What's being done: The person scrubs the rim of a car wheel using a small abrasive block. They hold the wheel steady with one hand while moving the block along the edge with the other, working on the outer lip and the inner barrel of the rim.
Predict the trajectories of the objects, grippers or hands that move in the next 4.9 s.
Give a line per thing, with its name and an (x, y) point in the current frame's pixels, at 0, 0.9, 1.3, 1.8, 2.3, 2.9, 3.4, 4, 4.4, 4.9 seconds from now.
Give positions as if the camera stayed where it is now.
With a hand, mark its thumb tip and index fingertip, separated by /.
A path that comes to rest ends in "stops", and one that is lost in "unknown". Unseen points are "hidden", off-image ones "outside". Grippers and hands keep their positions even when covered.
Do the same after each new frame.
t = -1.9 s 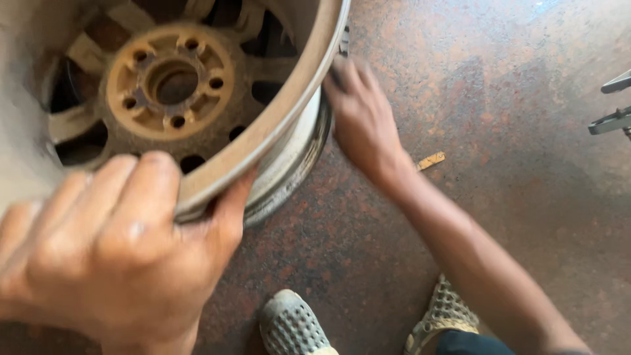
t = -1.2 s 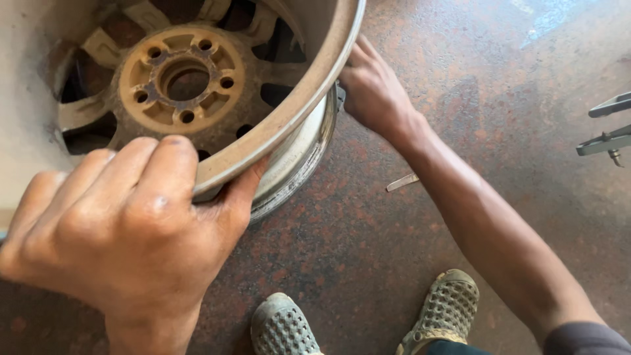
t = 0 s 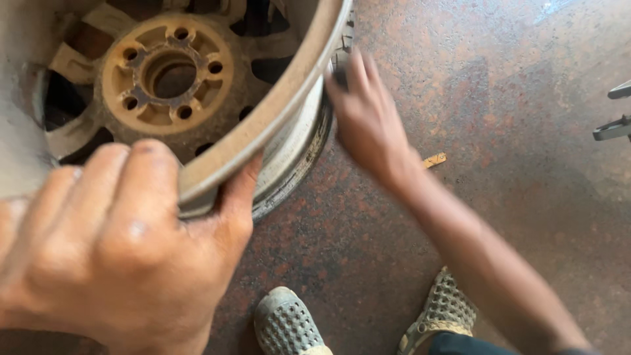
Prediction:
silver alloy wheel rim: (170, 75) (150, 91) (152, 88) (159, 70) (167, 68) (145, 77) (148, 83) (139, 84) (148, 67) (146, 74)
small dark abrasive block: (340, 77) (344, 82) (334, 106) (320, 138) (336, 76) (326, 88) (329, 111) (389, 123) (349, 123) (358, 79)
left hand: (214, 175)/(161, 200) (220, 178)/(144, 204) (210, 183)/(116, 236) (232, 157)/(154, 211) (212, 177)/(152, 204) (179, 190)/(104, 228) (234, 158)/(155, 204) (253, 153)/(151, 199) (240, 160)/(159, 216) (254, 162)/(162, 214)
right hand: (335, 91)/(324, 65) (347, 100)/(334, 76) (347, 65)/(323, 56) (334, 139)/(312, 118) (332, 109)/(321, 85) (350, 120)/(321, 85) (345, 114)/(323, 98) (371, 126)/(372, 115) (329, 114)/(335, 114) (332, 90)/(336, 92)

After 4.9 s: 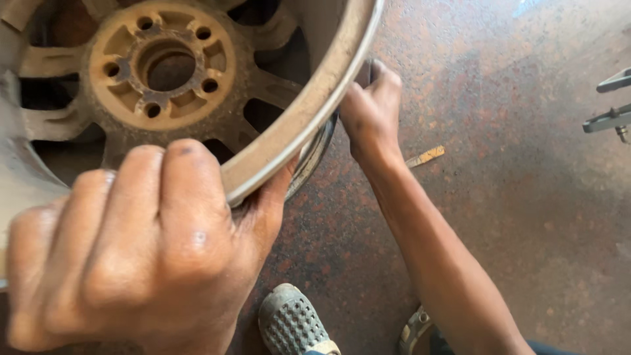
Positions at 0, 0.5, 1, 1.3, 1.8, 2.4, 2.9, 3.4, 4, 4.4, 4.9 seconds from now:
silver alloy wheel rim: (165, 67) (163, 58) (169, 68) (185, 62) (155, 54) (155, 71) (143, 67) (135, 63) (137, 79) (131, 78) (146, 64)
small dark abrasive block: (364, 75) (357, 100) (373, 52) (386, 39) (345, 119) (348, 133) (352, 106) (350, 116) (362, 67) (351, 117) (352, 77)
left hand: (275, 160)/(182, 216) (269, 154)/(182, 204) (277, 164)/(179, 222) (250, 180)/(146, 210) (251, 174)/(161, 218) (277, 142)/(171, 206) (234, 167)/(171, 158) (266, 137)/(150, 179) (275, 162)/(150, 212) (253, 173)/(130, 218) (150, 210)/(50, 251)
right hand: (337, 86)/(341, 88) (336, 96)/(335, 96) (340, 63)/(336, 61) (358, 44)/(349, 44) (329, 113)/(331, 114) (328, 129)/(332, 134) (331, 98)/(329, 107) (331, 105)/(339, 116) (339, 81)/(335, 84) (324, 118)/(327, 115) (326, 77)/(326, 84)

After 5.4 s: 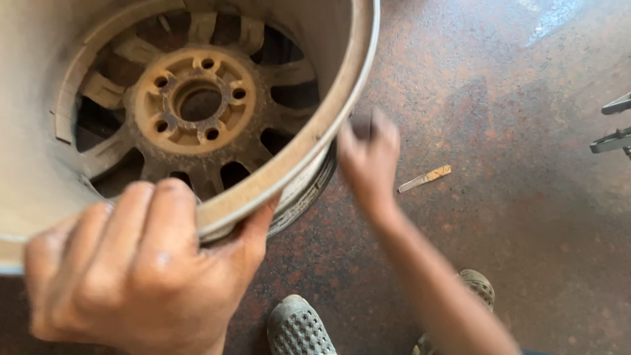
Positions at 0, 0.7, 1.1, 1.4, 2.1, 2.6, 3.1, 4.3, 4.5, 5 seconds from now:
silver alloy wheel rim: (197, 100) (183, 109) (204, 91) (208, 93) (198, 99) (193, 93) (197, 103) (221, 96) (209, 102) (216, 92)
small dark abrasive block: (362, 130) (362, 120) (360, 156) (364, 94) (360, 90) (350, 140) (352, 99) (357, 166) (356, 99) (350, 172)
left hand: (265, 196)/(178, 233) (273, 185)/(175, 232) (216, 207)/(122, 228) (272, 183)/(187, 228) (282, 176)/(187, 218) (237, 195)/(180, 208) (224, 202)/(151, 233) (220, 205)/(160, 227) (233, 204)/(172, 233) (274, 186)/(207, 221)
right hand: (341, 125)/(347, 134) (336, 117)/(338, 119) (344, 132)/(349, 144) (345, 91)/(342, 91) (337, 81)/(340, 84) (334, 132)/(337, 145) (334, 93)/(347, 102) (345, 184)/(340, 158) (345, 116)/(338, 92) (355, 175)/(348, 166)

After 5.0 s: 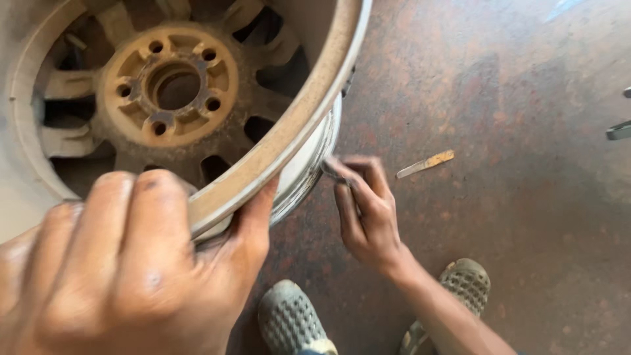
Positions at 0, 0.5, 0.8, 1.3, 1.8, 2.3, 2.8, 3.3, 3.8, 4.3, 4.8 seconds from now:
silver alloy wheel rim: (174, 87) (169, 96) (160, 96) (149, 103) (141, 110) (166, 105) (150, 108) (149, 112) (153, 109) (164, 99) (163, 102)
small dark abrasive block: (341, 171) (359, 106) (354, 138) (359, 107) (350, 133) (376, 76) (354, 152) (367, 108) (363, 124) (380, 122) hidden
left hand: (249, 193)/(165, 238) (255, 215)/(162, 245) (256, 205)/(163, 234) (261, 197)/(167, 242) (260, 201)/(171, 243) (175, 247)/(73, 215) (249, 200)/(155, 226) (244, 230)/(148, 256) (252, 222)/(155, 245) (258, 230)/(167, 250) (248, 230)/(153, 240)
right hand: (347, 174)/(339, 164) (335, 103)/(338, 99) (329, 131)/(336, 139) (334, 113)/(338, 123) (327, 131)/(328, 127) (350, 86)/(344, 90) (336, 132)/(338, 135) (338, 105)/(344, 109) (339, 125)/(344, 120) (346, 115)/(350, 99) (364, 68)/(356, 75)

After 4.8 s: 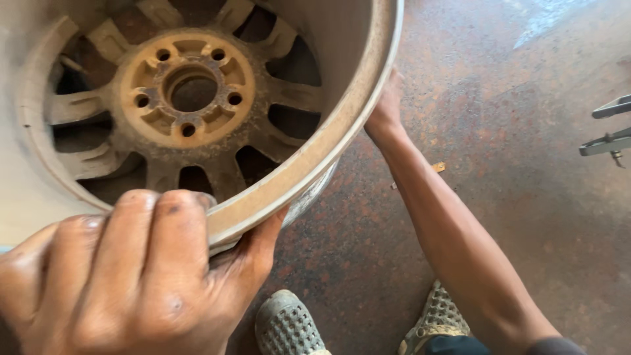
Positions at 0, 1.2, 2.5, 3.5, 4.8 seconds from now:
small dark abrasive block: hidden (358, 163) hidden (367, 101) (354, 120)
left hand: (265, 215)/(175, 223) (250, 254)/(157, 226) (241, 252)/(164, 221) (236, 228)/(144, 254) (231, 217)/(147, 249)
right hand: (361, 70)/(353, 77) (333, 141)/(337, 130) (351, 86)/(362, 73) (334, 98)/(343, 100) (331, 117)/(339, 113)

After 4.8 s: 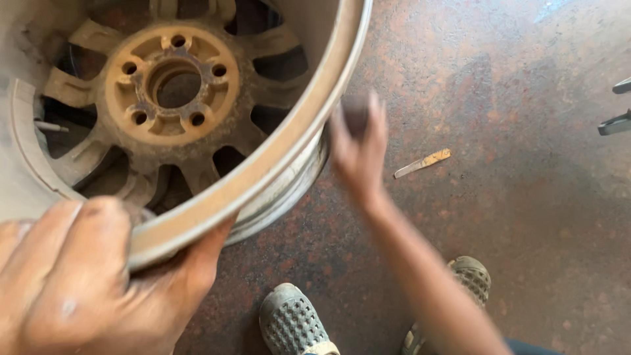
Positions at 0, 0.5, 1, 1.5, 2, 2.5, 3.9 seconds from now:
silver alloy wheel rim: (175, 84) (176, 89) (175, 102) (176, 103) (162, 102) (174, 95) (161, 94)
small dark abrasive block: (355, 117) (349, 69) (344, 149) (350, 138) (357, 125) (360, 121) (353, 111)
left hand: (220, 221)/(135, 253) (218, 224)/(140, 255) (240, 226)/(163, 236) (197, 262)/(117, 247) (230, 234)/(146, 236) (176, 224)/(90, 248) (251, 183)/(176, 229)
right hand: (330, 115)/(340, 111) (328, 78)/(336, 70) (328, 135)/(334, 139) (340, 71)/(339, 75) (333, 117)/(334, 125) (335, 114)/(338, 119) (326, 119)/(336, 124)

